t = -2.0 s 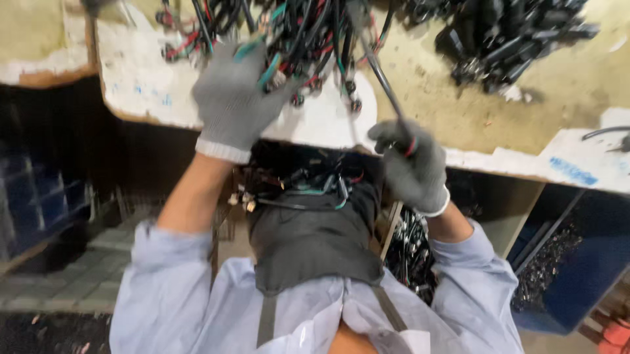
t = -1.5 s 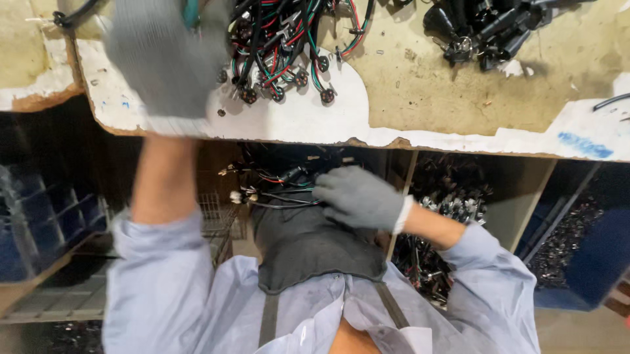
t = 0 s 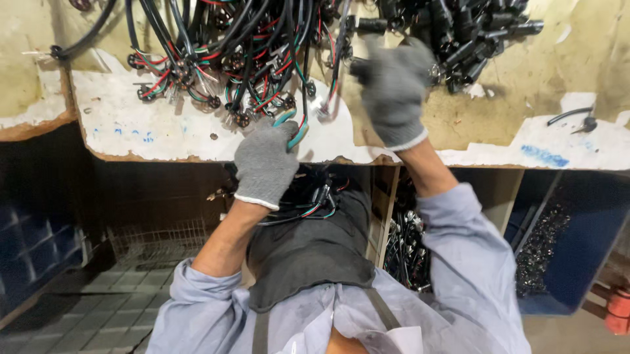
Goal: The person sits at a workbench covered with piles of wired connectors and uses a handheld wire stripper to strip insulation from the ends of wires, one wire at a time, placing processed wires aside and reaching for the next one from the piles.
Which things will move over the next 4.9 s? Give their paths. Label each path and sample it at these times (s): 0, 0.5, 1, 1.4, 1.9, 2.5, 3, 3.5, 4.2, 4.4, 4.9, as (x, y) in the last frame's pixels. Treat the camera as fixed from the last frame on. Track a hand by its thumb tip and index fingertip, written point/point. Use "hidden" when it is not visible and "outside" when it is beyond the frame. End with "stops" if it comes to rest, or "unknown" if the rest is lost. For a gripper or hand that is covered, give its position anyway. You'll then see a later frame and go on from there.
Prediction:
teal and yellow handled wire stripper: (289, 128) (303, 149) (304, 138) (269, 141) (299, 292) (304, 115) (300, 110) (303, 165) (360, 117) (364, 71) (296, 146)
black cable with colored wires: (300, 54) (345, 100) (342, 89) (345, 95) (300, 169) hidden hidden hidden hidden hidden hidden
black cable with colored wires: hidden (339, 65) (339, 65) (339, 65) (339, 65) (326, 63) (326, 57) (328, 107) (265, 155) (272, 196) hidden
black cylindrical switch housing: (362, 71) (352, 171) (349, 164) (345, 168) hidden hidden hidden hidden hidden hidden hidden
black cylindrical switch housing: hidden (372, 80) (372, 80) (372, 80) (372, 80) (372, 78) (416, 112) (336, 179) hidden hidden hidden
left hand: (288, 141)/(292, 131) (330, 168)/(334, 139) (329, 157)/(330, 138) (314, 158)/(316, 122) (351, 323)/(369, 300) (324, 139)/(301, 118) (321, 125)/(310, 110) (321, 176)/(327, 150) (364, 129)/(356, 106) (351, 69)/(348, 65) (300, 147)/(301, 138)
right hand: (353, 55)/(365, 45) (328, 185)/(348, 155) (336, 187)/(342, 147) (321, 193)/(331, 158) (311, 236)/(310, 219) (365, 85)/(387, 70) (406, 128)/(404, 103) (320, 200)/(322, 158) (305, 240)/(301, 213) (299, 236)/(299, 218) (358, 38)/(364, 27)

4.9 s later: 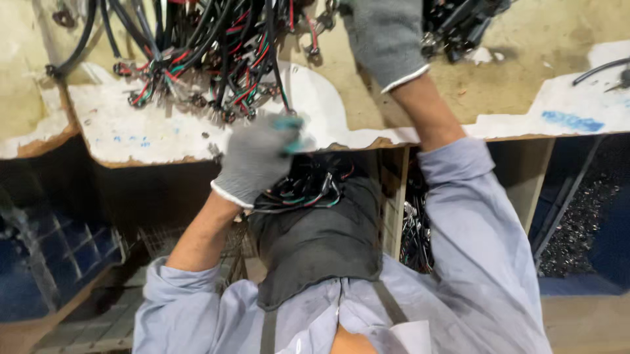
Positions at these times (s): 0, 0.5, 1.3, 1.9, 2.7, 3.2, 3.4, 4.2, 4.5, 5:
teal and yellow handled wire stripper: (288, 136) (294, 104) (259, 149) (240, 168) (249, 13) (316, 10) (292, 34) (209, 115) (242, 107) (174, 39)
black cable with colored wires: (278, 69) (287, 51) (280, 79) (263, 81) (382, 92) (271, 202) (263, 202) hidden hidden hidden
black cable with colored wires: hidden hidden hidden hidden hidden hidden hidden (351, 37) (358, 38) (406, 49)
bunch of black wired connectors: (231, 49) (231, 49) (231, 49) (231, 49) (255, 42) (290, 54) (288, 54) (280, 53) (286, 55) (273, 42)
black cylindrical switch housing: hidden (403, 83) (324, 156) hidden hidden hidden hidden hidden hidden hidden
left hand: (292, 136)/(293, 127) (314, 124)/(292, 116) (298, 157)/(296, 139) (315, 197)/(312, 146) (259, 32)/(231, 13) (332, 28)/(297, 17) unknown
right hand: (344, 13)/(350, 1) (384, 88)/(391, 63) (312, 189)/(322, 141) (308, 176)/(307, 156) (349, 139)/(339, 130) (283, 218)/(262, 192) (294, 223)/(283, 212) (347, 58)/(347, 61) (366, 73)/(370, 72) (433, 95)/(442, 93)

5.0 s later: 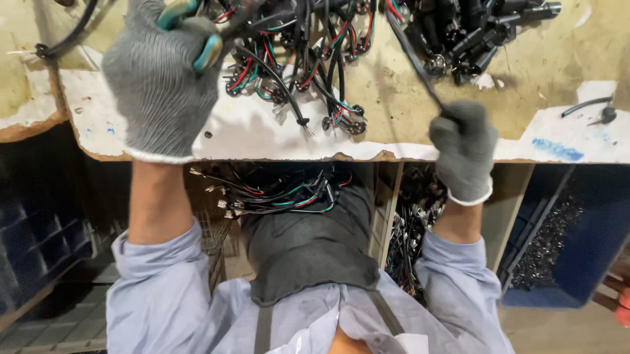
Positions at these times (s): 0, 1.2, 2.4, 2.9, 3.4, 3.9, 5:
teal and yellow handled wire stripper: (192, 34) (254, 52) (197, 111) (282, 37) (273, 96) (164, 43) outside
black cable with colored wires: (418, 69) (546, 98) hidden hidden hidden hidden hidden
bunch of black wired connectors: (290, 47) (305, 64) (286, 60) (295, 68) (267, 51) (282, 52) (298, 19)
left hand: (213, 44)/(208, 40) (285, 54)/(275, 49) (228, 76)/(234, 70) (248, 45)/(242, 53) (259, 95)/(248, 92) (205, 43)/(186, 59) (294, 13)/outside
right hand: (441, 117)/(448, 114) (510, 155)/(493, 146) (319, 17)/(345, 12) (323, 13)/(328, 18) (299, 7)/(312, 12) (321, 20)/outside outside

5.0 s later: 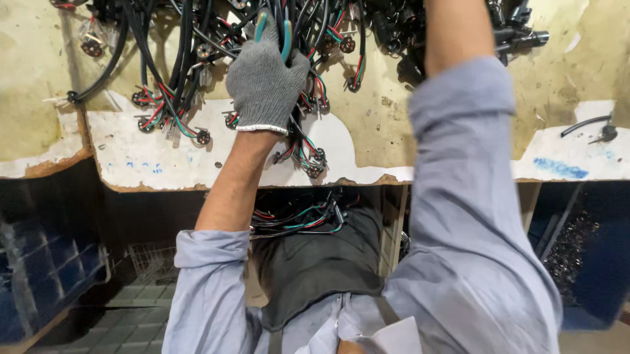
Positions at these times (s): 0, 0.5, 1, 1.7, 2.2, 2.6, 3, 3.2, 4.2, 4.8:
teal and yellow handled wire stripper: (273, 34) (270, 29) (298, 76) (276, 152) (292, 165) (259, 169) (292, 190) (249, 207) (306, 161) (260, 170)
black cable with colored wires: hidden hidden hidden (293, 117) (298, 133) (293, 144) (325, 157) (326, 163) (285, 252) (282, 256)
bunch of black wired connectors: (300, 59) (308, 67) (304, 93) (268, 111) stops
black cylindrical switch housing: hidden hidden hidden (388, 93) (362, 193) (347, 205) (334, 214) (333, 208) hidden (322, 221)
left hand: (297, 52)/(264, 9) (297, 42)/(273, 18) (299, 91)/(296, 73) (285, 159)/(283, 152) (284, 175)/(293, 157) (287, 184)/(289, 157) (321, 208)/(320, 180) (285, 213)/(279, 182) (319, 174)/(306, 174) (264, 176)/(265, 165)
right hand: (337, 17)/(351, 10) (386, 38)/(403, 29) (455, 78)/(479, 25) (372, 93)/(392, 72) (354, 184)/(351, 176) (328, 206)/(334, 187) (326, 235)/(328, 194) (317, 227)/(329, 202) (338, 227)/(331, 217) (325, 171)/(322, 147)

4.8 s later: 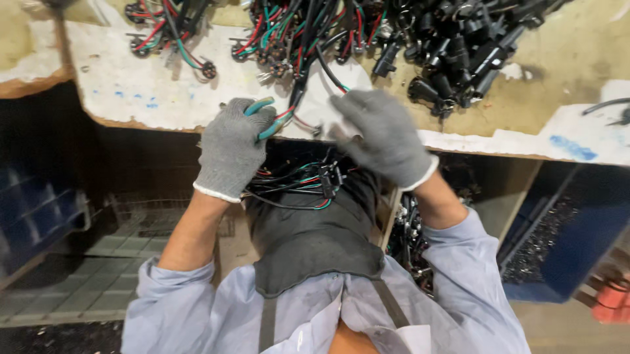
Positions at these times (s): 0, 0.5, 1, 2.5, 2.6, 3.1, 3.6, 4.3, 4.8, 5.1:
teal and yellow handled wire stripper: (266, 118) (258, 108) (302, 134) (281, 205) (310, 272) (257, 206) (131, 192) (298, 118) (218, 96) (296, 133)
black cable with colored wires: (298, 87) (297, 81) (333, 99) (327, 125) (324, 144) (324, 197) (290, 203) (285, 204) stops
black cable with colored wires: hidden hidden hidden hidden hidden hidden (241, 126) (339, 92) (332, 98) (331, 97)
black cylindrical switch housing: hidden (415, 75) (347, 164) hidden hidden hidden (332, 184) (325, 181) stops
black cylindrical switch housing: hidden hidden hidden hidden hidden hidden hidden (414, 89) (436, 144) (372, 170)
left hand: (270, 125)/(272, 113) (273, 128)/(279, 104) (335, 159)/(340, 137) (346, 240)/(350, 206) (339, 285)/(356, 257) (331, 218)/(318, 197) (266, 149)/(252, 144) (294, 139)/(304, 121) (269, 117)/(267, 106) (282, 137)/(291, 128)
right hand: (339, 125)/(340, 97) (392, 81)/(401, 66) (330, 206)/(329, 138) (315, 201)/(321, 186) (319, 203)/(324, 191) (350, 192)/(362, 164) (351, 212)/(341, 193) (402, 105)/(420, 81) (410, 133)/(424, 120) (358, 171)/(360, 162)

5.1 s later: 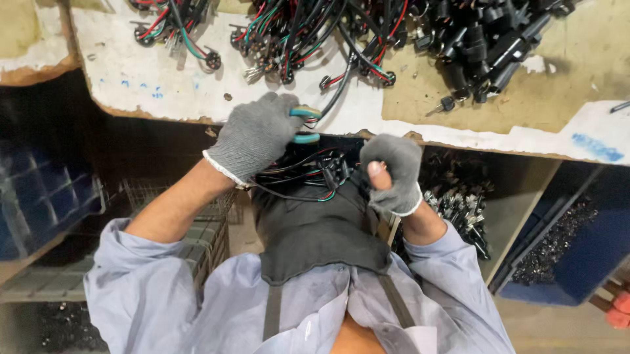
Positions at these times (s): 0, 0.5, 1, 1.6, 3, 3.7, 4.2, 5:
teal and yellow handled wire stripper: (303, 125) (290, 109) (312, 146) (312, 135) (307, 86) (288, 102) (298, 102) (310, 151)
black cable with colored wires: (341, 88) (334, 85) (364, 102) (369, 106) (315, 180) (283, 209) (286, 207) hidden
black cable with colored wires: hidden hidden hidden hidden (347, 70) (332, 77) (346, 80) (365, 104)
black cylindrical switch housing: (380, 165) (368, 161) (349, 171) (354, 170) (335, 166) hidden hidden hidden
black cylindrical switch housing: hidden hidden hidden hidden hidden hidden (472, 90) (348, 166)
left hand: (289, 129)/(299, 119) (289, 118)/(304, 101) (340, 160)/(344, 131) (339, 155)/(349, 132) (313, 96)/(306, 90) (295, 109)/(291, 99) (290, 114)/(305, 97) (331, 167)/(341, 142)
right hand: (366, 166)/(368, 157) (340, 162)/(356, 149) (324, 203)/(332, 147) (329, 195)/(338, 156) (338, 205)/(328, 190) (340, 188)/(337, 163) (463, 91)/(470, 71) (327, 196)/(337, 148)

